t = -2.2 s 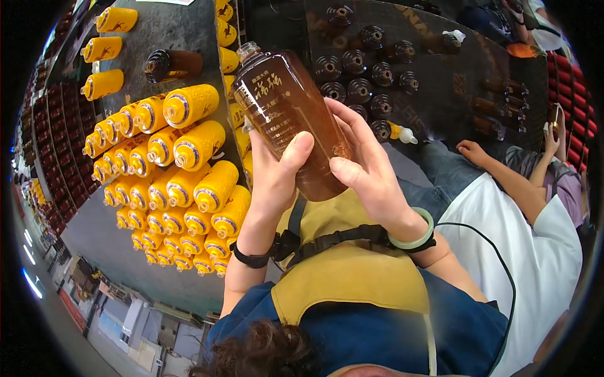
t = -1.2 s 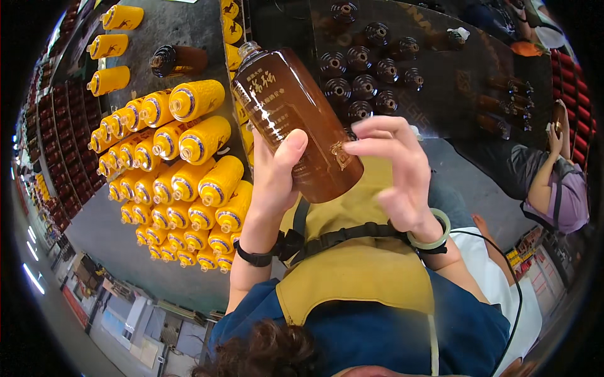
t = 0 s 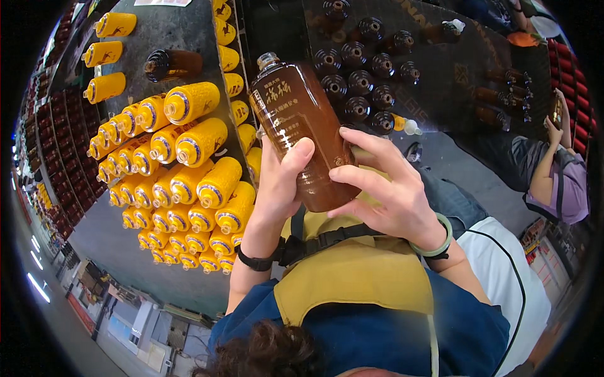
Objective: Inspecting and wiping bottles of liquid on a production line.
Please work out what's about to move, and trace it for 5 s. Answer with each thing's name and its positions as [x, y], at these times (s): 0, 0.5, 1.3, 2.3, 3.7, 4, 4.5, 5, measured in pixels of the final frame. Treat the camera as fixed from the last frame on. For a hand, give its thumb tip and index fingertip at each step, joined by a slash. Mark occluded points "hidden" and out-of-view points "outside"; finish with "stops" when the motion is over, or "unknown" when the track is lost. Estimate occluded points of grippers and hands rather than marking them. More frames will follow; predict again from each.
brown glass bottle with gold lettering: [304, 135] [308, 142] [311, 139] [326, 141] [340, 144] [352, 147] [401, 109] [492, 94]
left hand: [307, 140]/[310, 115] [315, 148]/[314, 128] [316, 145]/[316, 127] [339, 149]/[318, 125] [338, 149]/[329, 126] [337, 144]/[345, 127] [401, 111]/[385, 90] [497, 104]/[484, 82]
right hand: [338, 211]/[336, 174] [339, 213]/[338, 175] [339, 209]/[341, 175] [359, 175]/[351, 122] [374, 128]/[361, 135] [407, 118]/[372, 136] [432, 158]/[422, 108] [500, 137]/[495, 101]

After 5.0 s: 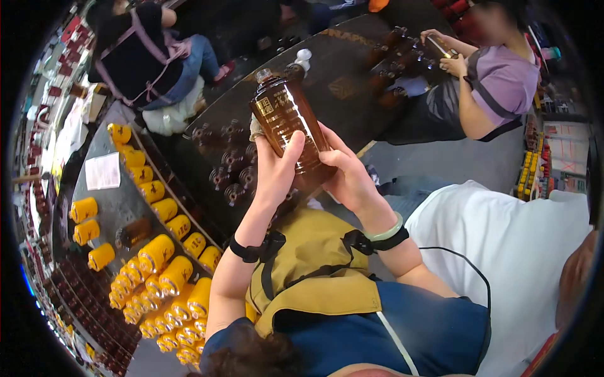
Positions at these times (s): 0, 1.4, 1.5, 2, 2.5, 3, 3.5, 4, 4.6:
brown glass bottle with gold lettering: [293, 127] [383, 44] [382, 44] [371, 46] [354, 59] [326, 82] [305, 92] [291, 91] [276, 96]
left hand: [298, 133]/[286, 122] [392, 45]/[381, 44] [391, 44]/[381, 44] [380, 49]/[368, 47] [355, 57]/[343, 54] [294, 74]/[311, 73] [286, 80]/[278, 74] [241, 93]/[260, 87] [231, 102]/[249, 93]
right hand: [323, 155]/[309, 124] [407, 57]/[400, 49] [406, 56]/[400, 49] [394, 53]/[385, 51] [382, 64]/[364, 63] [345, 95]/[312, 98] [341, 89]/[308, 100] [326, 84]/[284, 99] [311, 87]/[273, 108]

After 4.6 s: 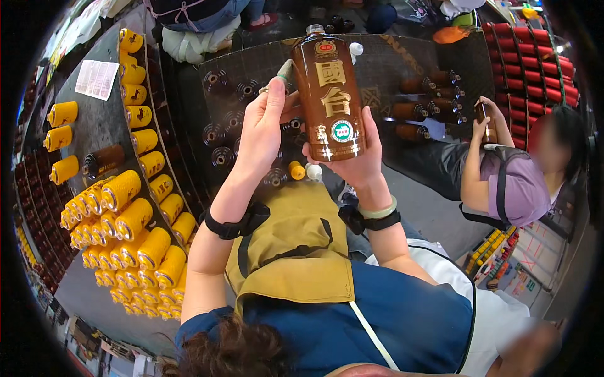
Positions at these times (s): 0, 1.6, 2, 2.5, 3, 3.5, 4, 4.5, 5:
brown glass bottle with gold lettering: [328, 96] [330, 138] [330, 144] [327, 148] [324, 152] [296, 161] [281, 218] [322, 151] [307, 145]
left hand: [279, 79]/[299, 74] [319, 201]/[300, 118] [317, 205]/[301, 127] [317, 207]/[302, 136] [300, 210]/[296, 138] [264, 185]/[264, 136] [283, 238]/[279, 192] [280, 203]/[266, 168] [272, 199]/[263, 173]
right hand: [367, 106]/[317, 104] [365, 157]/[322, 138] [366, 161]/[320, 142] [362, 166]/[318, 147] [360, 169]/[315, 152] [334, 172]/[282, 166] [284, 214]/[282, 193] [322, 154]/[333, 143] [301, 141]/[304, 142]

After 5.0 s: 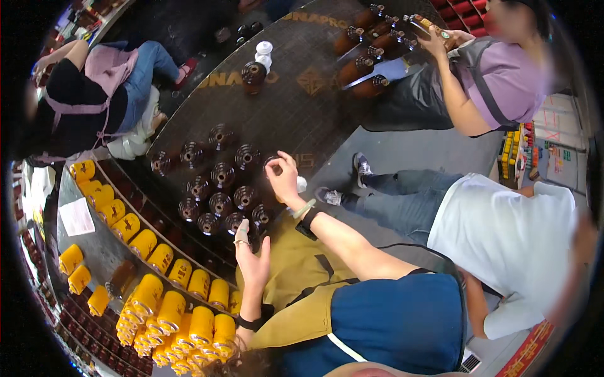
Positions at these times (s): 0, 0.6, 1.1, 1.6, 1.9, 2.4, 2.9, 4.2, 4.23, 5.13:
brown glass bottle with gold lettering: [121, 280] [121, 280] hidden hidden hidden hidden hidden [121, 283] [120, 284] [115, 49]
brown glass bottle with gold lettering: hidden [381, 26] [381, 26] [380, 28] [376, 27] [380, 26] [383, 28] outside outside [279, 106]
brown glass bottle with gold lettering: hidden [388, 36] [387, 44] [386, 45] [381, 46] [384, 46] [385, 50] [376, 11] [375, 14] [301, 121]
left hand: [266, 239]/[245, 222] [256, 211]/[256, 200] [262, 220]/[256, 212] [358, 108]/[347, 81] [339, 137]/[331, 118] [310, 155]/[301, 143] [304, 167]/[297, 155] [122, 281]/[106, 290] [122, 280]/[106, 285] [107, 38]/[98, 43]
right hand: [267, 167]/[271, 166] [368, 46]/[372, 41] [397, 33]/[404, 22] [391, 32]/[398, 22] [391, 26]/[396, 21] [391, 28]/[394, 26] [393, 28]/[400, 33] outside outside [295, 111]/[299, 103]

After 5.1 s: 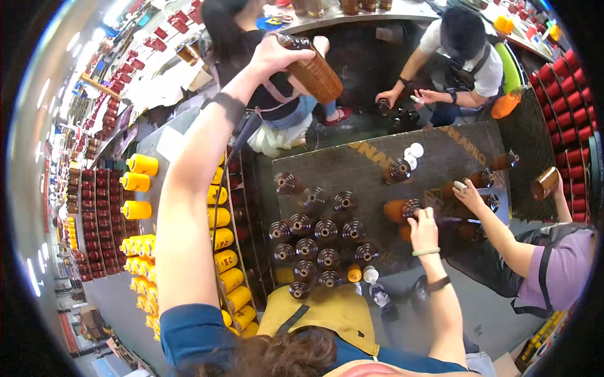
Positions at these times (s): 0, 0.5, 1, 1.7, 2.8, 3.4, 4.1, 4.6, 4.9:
brown glass bottle with gold lettering: [311, 71] [331, 75] [329, 75] [337, 92] hidden hidden hidden hidden hidden
brown glass bottle with gold lettering: [402, 210] [387, 205] [383, 209] [383, 208] [382, 208] [394, 239] [335, 308] [327, 315] [325, 316]
brown glass bottle with gold lettering: [409, 231] [409, 216] [406, 217] stops
left hand: [309, 55]/[296, 49] [330, 59]/[309, 57] [332, 52]/[311, 54] [343, 80]/[324, 65] [322, 201]/[308, 174] [362, 284]/[343, 229] [323, 341]/[330, 295] [314, 362]/[322, 304] [314, 360]/[321, 308]
right hand: [409, 219]/[416, 215] [389, 217]/[395, 212] [383, 223]/[389, 217] [383, 221]/[387, 215] [385, 218]/[388, 214] [416, 201]/[419, 206] [362, 257]/[368, 251] [356, 271]/[350, 265] [355, 270]/[346, 264]

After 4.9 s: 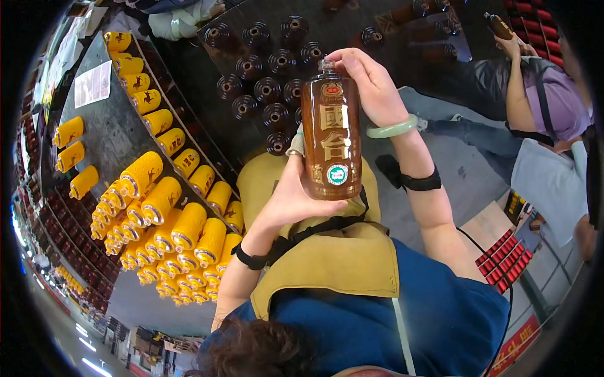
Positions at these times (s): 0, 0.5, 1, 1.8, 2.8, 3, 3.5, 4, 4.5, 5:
brown glass bottle with gold lettering: [331, 135] [332, 122] [333, 129] [321, 122] [315, 116] [314, 117] [307, 118] [269, 121] [95, 138] [112, 141]
left hand: [347, 205]/[319, 133] [346, 186]/[302, 122] [354, 205]/[318, 137] [346, 184]/[294, 128] [336, 175]/[284, 130] [335, 174]/[273, 133] [334, 176]/[260, 136] [296, 186]/[232, 114] [101, 125]/[90, 138] [108, 130]/[106, 146]
right hand: [346, 57]/[330, 61] [332, 81]/[337, 56] [372, 69]/[311, 78] [366, 68]/[300, 74] [370, 65]/[298, 71] [369, 64]/[290, 67] [355, 65]/[286, 64] [323, 70]/[260, 60] [314, 78]/[317, 65] [380, 46]/[387, 34]

